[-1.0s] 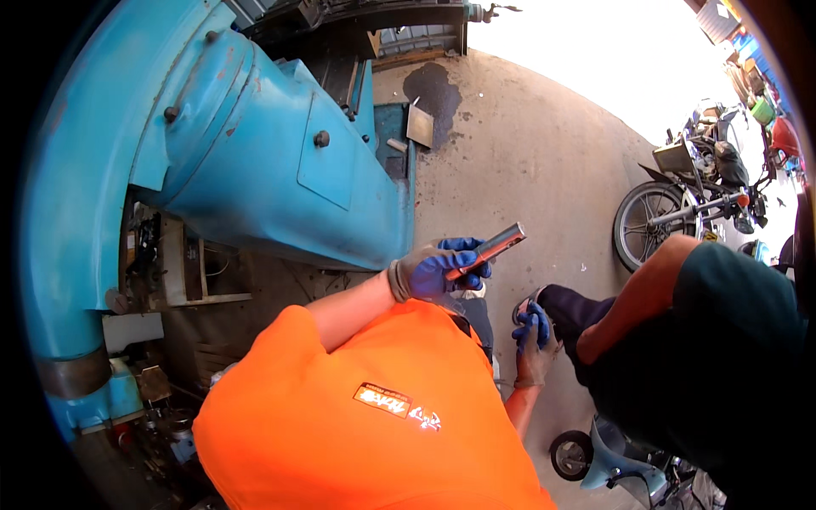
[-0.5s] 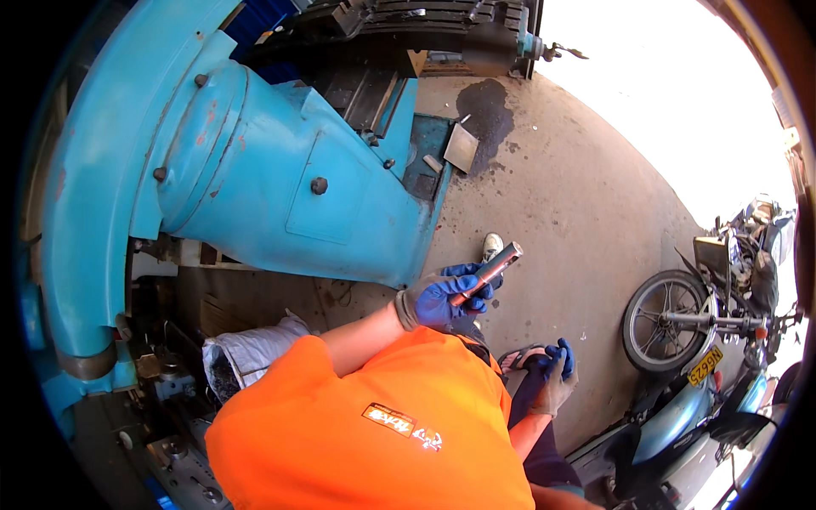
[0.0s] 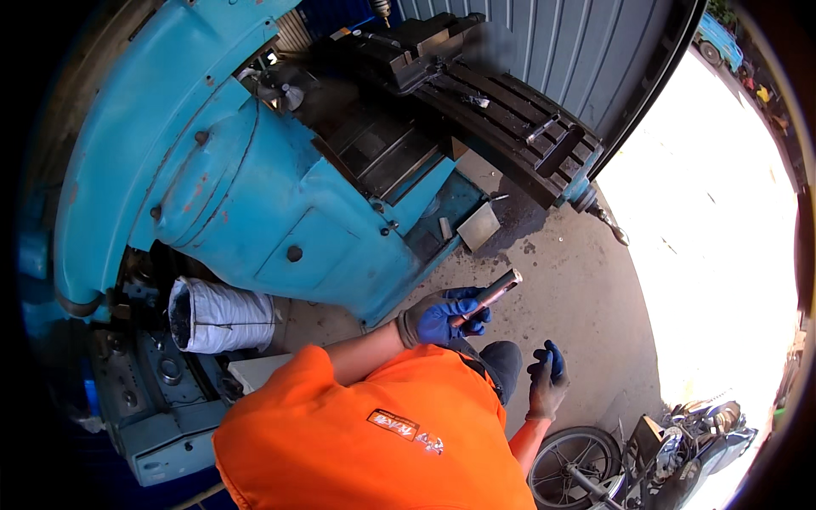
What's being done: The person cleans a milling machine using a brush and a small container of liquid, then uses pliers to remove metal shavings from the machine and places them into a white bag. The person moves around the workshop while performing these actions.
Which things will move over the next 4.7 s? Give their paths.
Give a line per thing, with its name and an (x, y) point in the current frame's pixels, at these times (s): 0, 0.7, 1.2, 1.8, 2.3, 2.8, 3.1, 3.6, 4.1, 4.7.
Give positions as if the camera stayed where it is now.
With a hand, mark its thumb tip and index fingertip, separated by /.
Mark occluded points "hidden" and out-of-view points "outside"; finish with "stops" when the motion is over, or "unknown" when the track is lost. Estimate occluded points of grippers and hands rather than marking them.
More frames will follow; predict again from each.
short steel rod: (487, 297) (537, 258) (538, 328) (457, 410) (333, 440) (234, 401) (205, 357) (173, 306) (181, 249) (170, 205)
left hand: (468, 303)/(490, 298) (537, 277)/(534, 254) (546, 342)/(535, 319) (467, 423)/(458, 402) (342, 453)/(336, 435) (237, 412)/(234, 395) (207, 368)/(206, 355) (171, 314)/(176, 304) (176, 256)/(186, 249) (166, 210)/(175, 205)
right hand: (548, 355)/(548, 344) (603, 234)/(590, 228) (583, 254)/(566, 254) (516, 337)/(500, 337) (361, 382)/(352, 378) (188, 335)/(174, 317) (133, 281)/(130, 273) (124, 280)/(126, 262) (153, 243)/(165, 227) (230, 229)/(246, 234)

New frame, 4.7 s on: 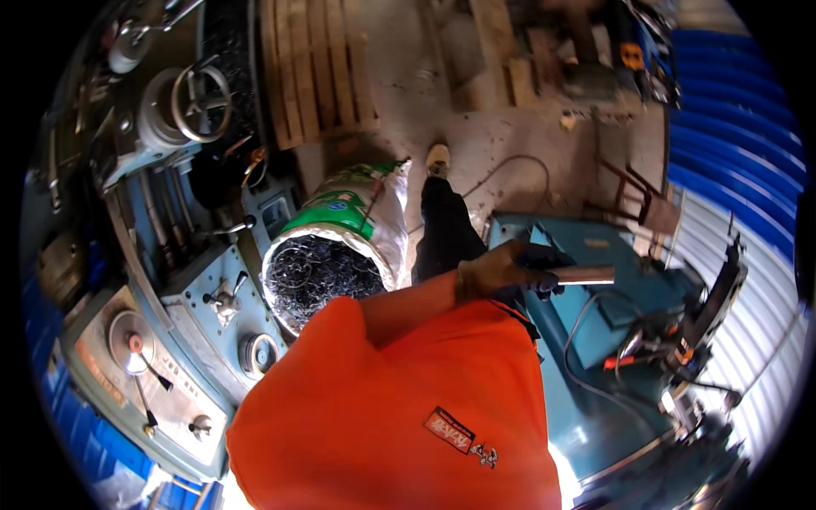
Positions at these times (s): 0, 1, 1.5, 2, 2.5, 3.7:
short steel rod: (574, 275) outside outside hidden hidden hidden
left hand: (558, 281)/(571, 268) outside outside unknown
right hand: (572, 390)/(566, 374) (663, 178)/(651, 160) outside unknown

